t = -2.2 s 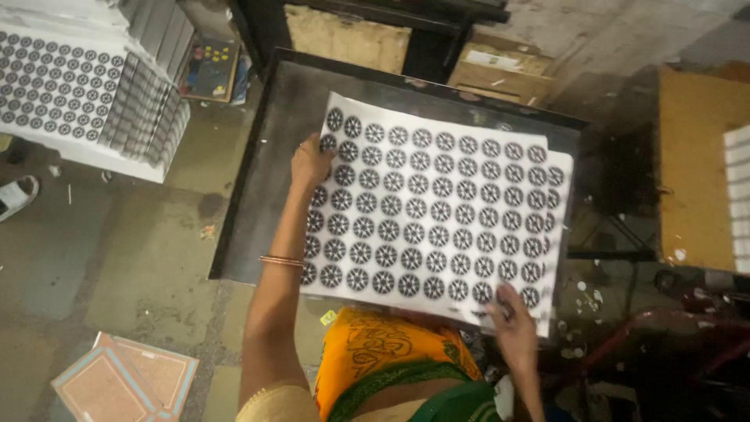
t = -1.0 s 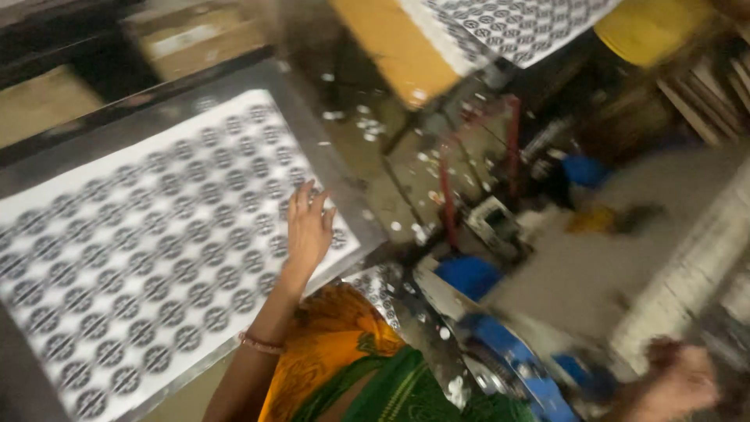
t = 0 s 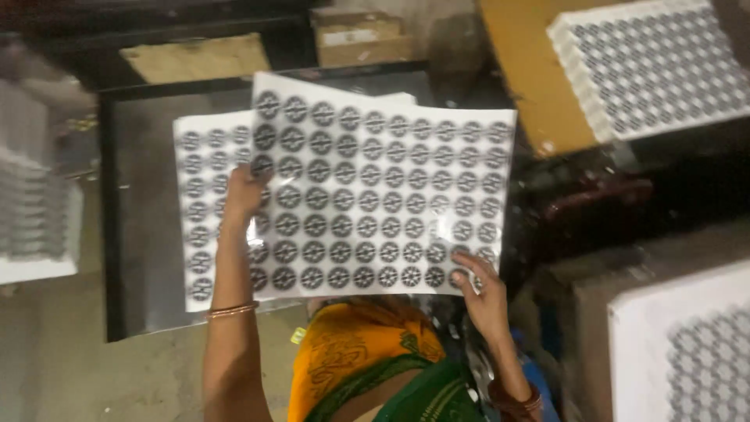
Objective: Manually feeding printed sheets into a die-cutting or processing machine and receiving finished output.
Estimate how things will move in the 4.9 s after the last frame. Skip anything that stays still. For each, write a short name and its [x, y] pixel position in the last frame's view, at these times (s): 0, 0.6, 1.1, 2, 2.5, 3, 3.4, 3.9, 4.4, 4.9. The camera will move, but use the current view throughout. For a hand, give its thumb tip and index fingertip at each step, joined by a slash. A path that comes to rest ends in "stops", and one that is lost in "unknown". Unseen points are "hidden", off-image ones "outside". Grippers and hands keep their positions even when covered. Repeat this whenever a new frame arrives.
white sheet printed with black wheels: [375, 197] [345, 209] [349, 194] [296, 205] [296, 205] hidden hidden hidden hidden hidden
white sheet printed with black wheels: [709, 369] hidden hidden [624, 319] [351, 189] [300, 176] [316, 183] [363, 190] stops
white sheet printed with black wheels: hidden hidden hidden outside outside hidden hidden hidden [741, 401] [401, 205]
left hand: [272, 173]/[271, 170] [244, 143]/[234, 129] [265, 119]/[251, 105] [521, 305]/[523, 298] [253, 178]/[254, 172] [228, 138]/[213, 123] [242, 133]/[231, 120] [430, 217]/[431, 199] [525, 307]/[529, 298] [286, 181]/[286, 171]
right hand: [454, 273]/[455, 257] [463, 298]/[494, 256] [480, 290]/[495, 274] [548, 329]/[558, 323] [433, 270]/[435, 253] [426, 270]/[458, 221] [442, 269]/[464, 244] outside [591, 342]/[624, 347] [441, 285]/[442, 265]

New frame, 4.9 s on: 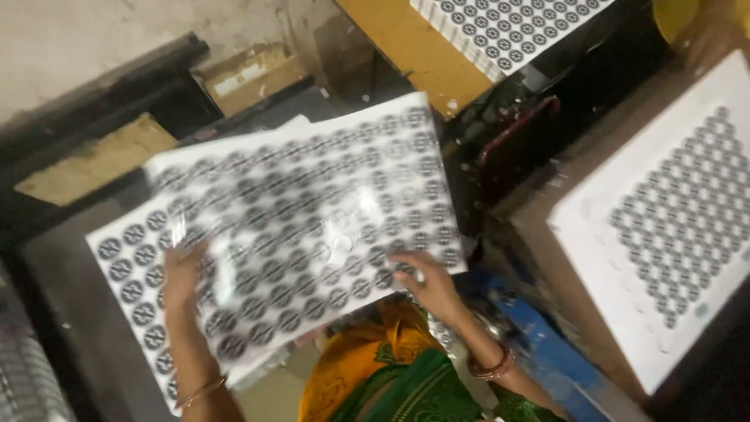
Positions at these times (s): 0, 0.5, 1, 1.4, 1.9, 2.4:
white sheet printed with black wheels: [311, 229] [233, 228] [271, 218] [325, 205] stops
white sheet printed with black wheels: [686, 217] hidden hidden hidden [714, 265] [351, 221]
left hand: [211, 248]/[207, 238] [134, 245]/[111, 235] [179, 218]/[175, 209] [355, 221]/[354, 200] [498, 283]/[505, 267] [237, 236]/[233, 236]
right hand: [395, 275]/[389, 257] [381, 270]/[385, 210] [402, 273]/[414, 238] [588, 322]/[581, 320] [614, 269]/[641, 272] [433, 268]/[429, 250]

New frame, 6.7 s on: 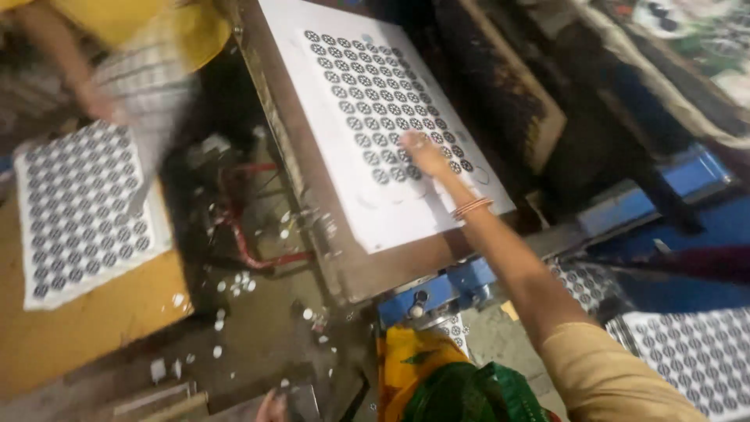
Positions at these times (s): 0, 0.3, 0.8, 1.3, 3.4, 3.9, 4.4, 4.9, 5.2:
white sheet printed with black wheels: [384, 108] [323, 285] outside outside hidden hidden hidden hidden hidden
white sheet printed with black wheels: hidden [319, 171] [319, 171] hidden outside outside outside stops
white sheet printed with black wheels: hidden hidden hidden hidden [390, 110] [390, 110] [390, 110] [390, 110] [345, 231]
right hand: [402, 146]/[407, 134] [317, 378]/[305, 345] outside outside outside outside/[270, 408] [352, 384]/[347, 377] [445, 102]/[451, 114] [330, 314]/[342, 297]

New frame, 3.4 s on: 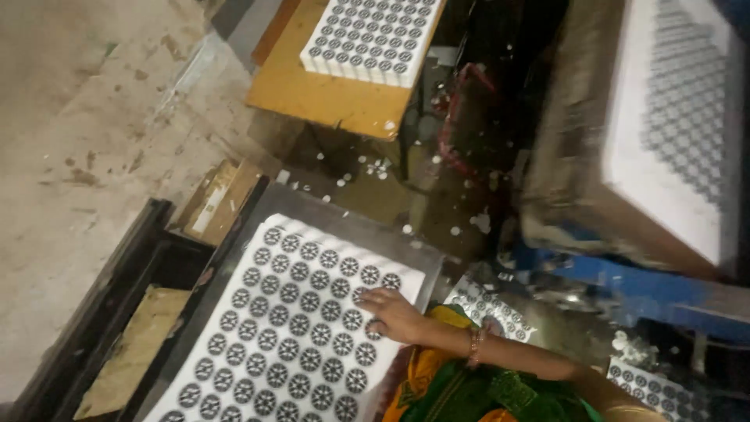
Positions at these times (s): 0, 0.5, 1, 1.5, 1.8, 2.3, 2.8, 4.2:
white sheet printed with black wheels: [287, 340] [264, 342] [305, 325] [305, 325] [305, 325] [305, 325] hidden hidden
white sheet printed with black wheels: [686, 105] [686, 105] [686, 105] [686, 105] [582, 184] [299, 346] [289, 367] [296, 342]
white sheet printed with black wheels: hidden hidden hidden hidden [629, 65] hidden hidden [664, 141]
right hand: [366, 333]/[355, 307] [407, 298]/[393, 265] [462, 303]/[461, 295] outside [506, 238]/[513, 236] [408, 321]/[398, 309] [425, 315]/[400, 271] [603, 179]/[626, 163]

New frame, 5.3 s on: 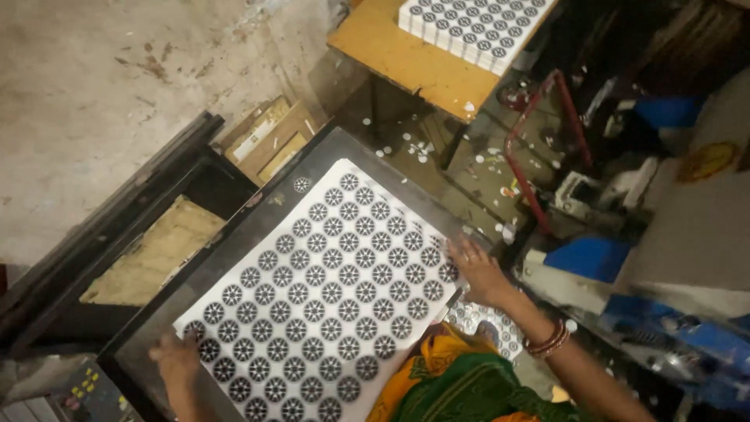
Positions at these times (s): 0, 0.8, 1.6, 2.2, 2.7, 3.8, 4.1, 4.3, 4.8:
white sheet printed with black wheels: [319, 307] [322, 265] [322, 265] hidden hidden hidden hidden hidden hidden
white sheet printed with black wheels: hidden hidden [609, 216] [306, 325] [322, 300] [541, 284] [541, 284] [541, 284] hidden
white sheet printed with black wheels: hidden hidden outside hidden hidden outside [573, 217] [465, 227] [335, 289]
left hand: [187, 336]/[153, 339] [303, 266]/[286, 254] [483, 241]/[479, 238] [208, 379]/[198, 373] [199, 313]/[191, 310] [547, 275]/[545, 258] [495, 240]/[492, 234] [355, 264]/[357, 266] [215, 363]/[202, 367]
right hand: [458, 301]/[443, 238] [627, 273]/[616, 275] [540, 282]/[540, 252] [419, 325]/[415, 312] [452, 282]/[460, 242] [721, 213]/outside [524, 293]/[529, 254] [531, 272]/[521, 256] [448, 276]/[443, 246]

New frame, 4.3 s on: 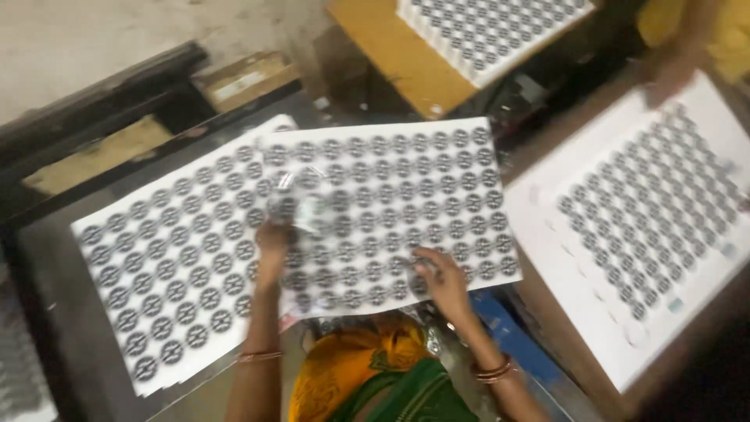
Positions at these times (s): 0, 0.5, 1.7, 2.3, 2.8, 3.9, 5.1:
white sheet printed with black wheels: [387, 217] [252, 241] [214, 252] [214, 252] hidden hidden hidden
white sheet printed with black wheels: [650, 211] hidden hidden [502, 231] [212, 244] [232, 235] [232, 235]
white sheet printed with black wheels: hidden hidden hidden [634, 213] hidden hidden [269, 213]
left hand: [283, 226]/[286, 229] [121, 275]/[109, 276] [351, 230]/[350, 216] [423, 230]/[426, 223] [101, 279]/[105, 270] [227, 212]/[209, 200] [181, 236]/[181, 226]
right hand: [416, 266]/[416, 251] [352, 254]/[359, 228] [655, 331]/[661, 332] [427, 281]/[436, 258] [322, 267]/[322, 246] [458, 283]/[461, 281] [386, 251]/[383, 234]

